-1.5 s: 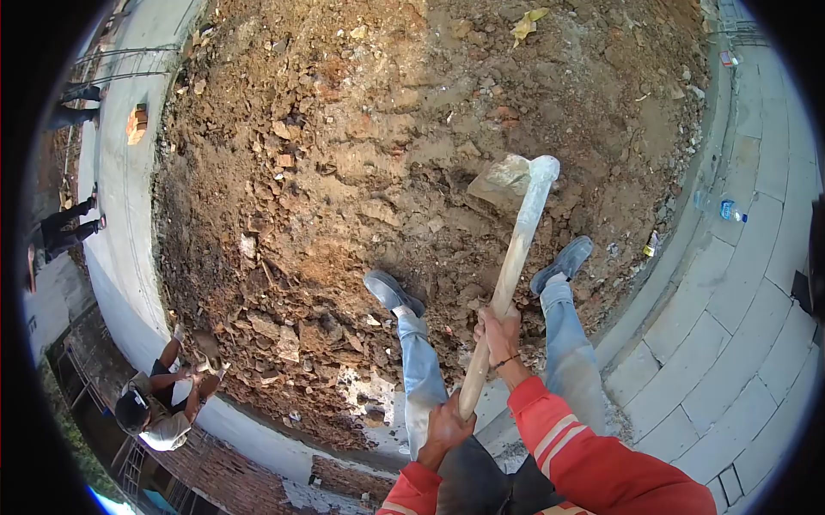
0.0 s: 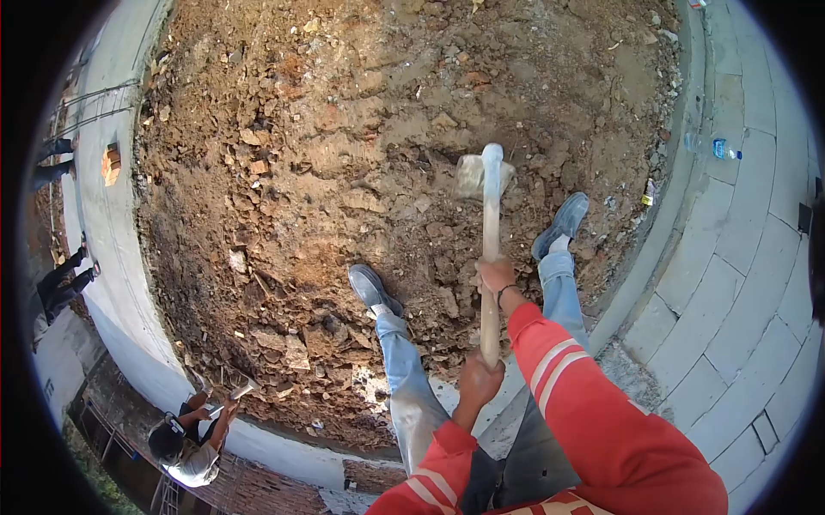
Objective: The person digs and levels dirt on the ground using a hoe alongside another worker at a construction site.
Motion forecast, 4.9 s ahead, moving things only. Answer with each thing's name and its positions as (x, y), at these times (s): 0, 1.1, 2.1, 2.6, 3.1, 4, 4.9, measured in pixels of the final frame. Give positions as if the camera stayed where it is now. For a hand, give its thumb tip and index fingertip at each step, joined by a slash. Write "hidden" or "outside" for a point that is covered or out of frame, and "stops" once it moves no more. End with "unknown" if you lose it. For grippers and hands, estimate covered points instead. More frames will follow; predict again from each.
wooden-handled hoe: (491, 234) (597, 164) (646, 142) (649, 251) (574, 221) (529, 322) (479, 331)
left hand: (498, 358)/(487, 341) (589, 271)/(577, 262) (611, 260)/(606, 244) (556, 406)/(550, 382) (555, 343)/(546, 331) (484, 439)/(478, 424) (479, 456)/(469, 456)
right hand: (478, 257)/(481, 260) (577, 179)/(575, 186) (624, 147)/(624, 151) (611, 309)/(616, 303) (553, 243)/(553, 248) (500, 345)/(503, 347) (464, 368)/(466, 369)

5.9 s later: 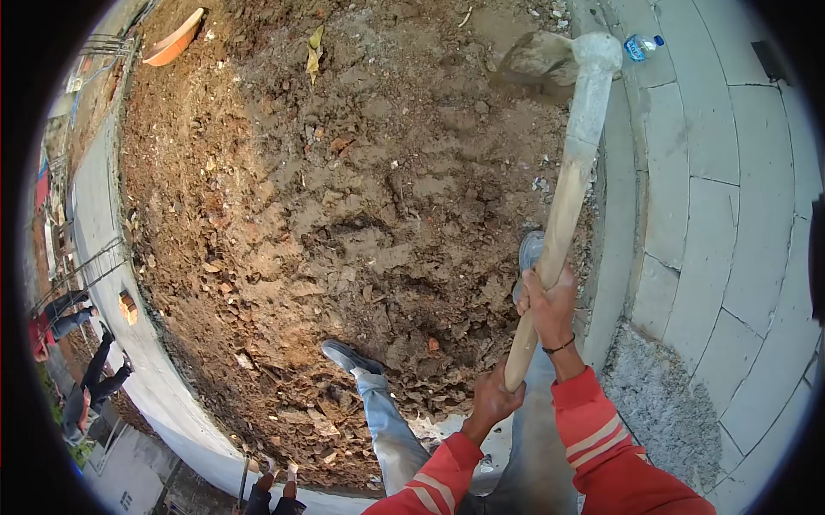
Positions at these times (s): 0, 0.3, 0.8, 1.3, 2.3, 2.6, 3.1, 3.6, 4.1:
wooden-handled hoe: (571, 187) (529, 136) (566, 215) (474, 355) (546, 286) (622, 207) (515, 318) (632, 207) (474, 381)
left hand: (520, 377)/(510, 348) (535, 281)/(522, 260) (519, 399)/(506, 372) (459, 469)/(451, 456) (517, 427)/(504, 403) (545, 364)/(542, 339) (487, 446)/(476, 426) (543, 360)/(542, 333) (429, 497)/(425, 480)
right hand: (525, 261)/(532, 256) (512, 156)/(516, 163) (521, 296)/(530, 295) (454, 380)/(457, 385) (522, 331)/(525, 330) (582, 257)/(585, 263) (491, 356)/(496, 358) (591, 235)/(593, 242) (444, 410)/(449, 411)

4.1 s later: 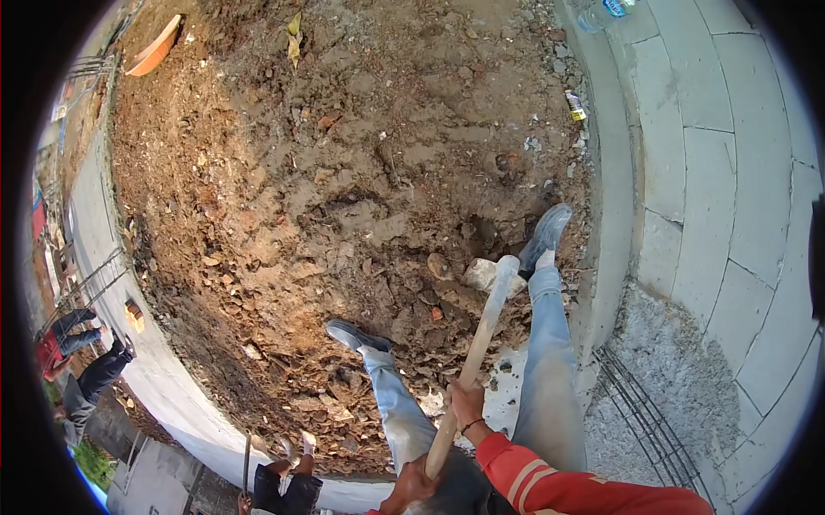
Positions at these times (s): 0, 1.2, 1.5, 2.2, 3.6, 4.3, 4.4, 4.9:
wooden-handled hoe: (480, 345) (499, 39) (448, 96) (484, 114) (430, 208) (462, 348) (477, 285) (491, 19)
left hand: (442, 472)/(437, 454) (525, 231)/(511, 208) (506, 203)/(493, 202) (521, 246)/(507, 234) (454, 339)/(446, 330) (415, 474)/(406, 454) (435, 433)/(423, 413) (492, 95)/(481, 87)
right hand: (451, 377)/(456, 378) (478, 88)/(488, 80) (447, 125)/(454, 126) (476, 154)/(481, 157) (421, 243)/(428, 252) (424, 392)/(429, 393) (435, 342)/(440, 347) (472, 31)/(478, 41)

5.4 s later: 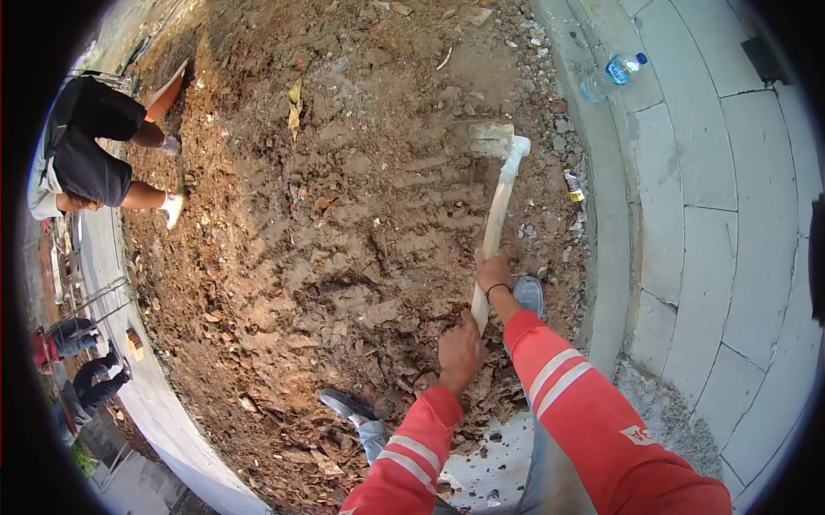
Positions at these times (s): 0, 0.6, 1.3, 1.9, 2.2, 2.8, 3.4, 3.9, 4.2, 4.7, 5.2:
wooden-handled hoe: (495, 219) (449, 395) (407, 408) (415, 424) (448, 464) (493, 485) (383, 423) (467, 481) (482, 483) (415, 469) (460, 489)
left hand: (476, 336)/(463, 316) (451, 498)/(443, 487) (374, 439)/(366, 411) (423, 404)/(406, 392) (450, 446)/(434, 437) (506, 494)/(505, 495) (388, 402)/(373, 395) (478, 477)/(474, 478) (496, 491)/(495, 490) (412, 444)/(409, 447) (474, 499)/(469, 495)
right hand: (476, 246)/(497, 249) (426, 452)/(432, 449) (388, 439)/(405, 439) (411, 496)/(423, 485) outside/(470, 510) outside (405, 482)/(414, 472) outside outside (434, 511)/(442, 501) outside

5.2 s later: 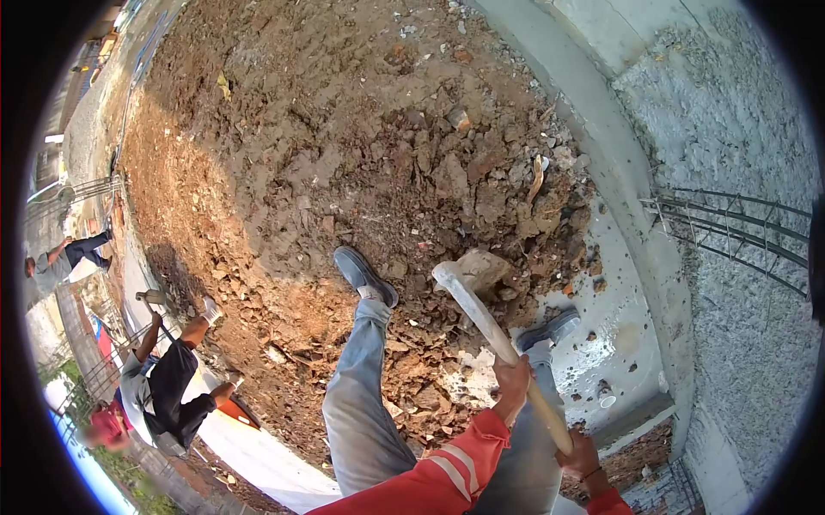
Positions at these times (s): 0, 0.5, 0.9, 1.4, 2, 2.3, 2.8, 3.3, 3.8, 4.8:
wooden-handled hoe: (496, 337) (416, 209) (509, 270) (505, 262) (572, 344) (563, 323) (433, 172) hidden outside outside
left hand: (524, 349)/(513, 343) (410, 183)/(408, 188) (523, 271)/(514, 272) (550, 282)/(538, 284) (598, 341)/(594, 343) (577, 309)/(575, 313) (460, 169)/(459, 178) unknown
right hand: (558, 447)/(567, 436) (485, 259)/(487, 245) (579, 359)/(581, 348) (576, 375)/(583, 362) (630, 430)/(638, 414) (628, 445)/(644, 427) (476, 399)/(510, 350) outside outside outside

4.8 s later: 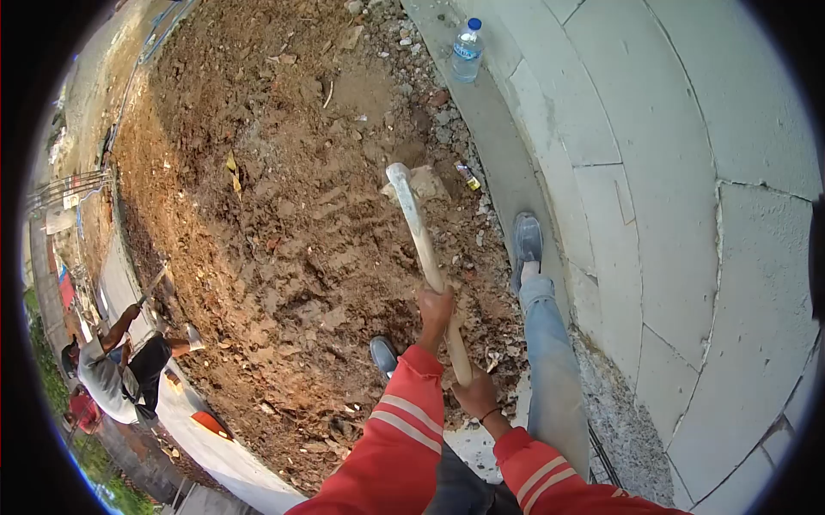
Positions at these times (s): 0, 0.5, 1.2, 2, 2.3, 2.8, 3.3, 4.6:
wooden-handled hoe: (425, 252) (307, 222) (443, 326) (450, 341) (375, 283) (388, 188) (380, 284) (347, 125)
left hand: (449, 282)/(440, 282) (376, 287)/(364, 282) (460, 361)/(449, 355) (469, 371)/(459, 368) (414, 342)/(406, 337) (407, 189)/(405, 194) (422, 342)/(410, 333) (393, 145)/(382, 145)
right hand: (451, 377)/(458, 364) (412, 376)/(420, 360) (452, 444)/(457, 436) (462, 450)/(466, 445) (434, 422)/(438, 406) (429, 286)/(437, 272) (434, 421)/(442, 408) (436, 243)/(442, 224)

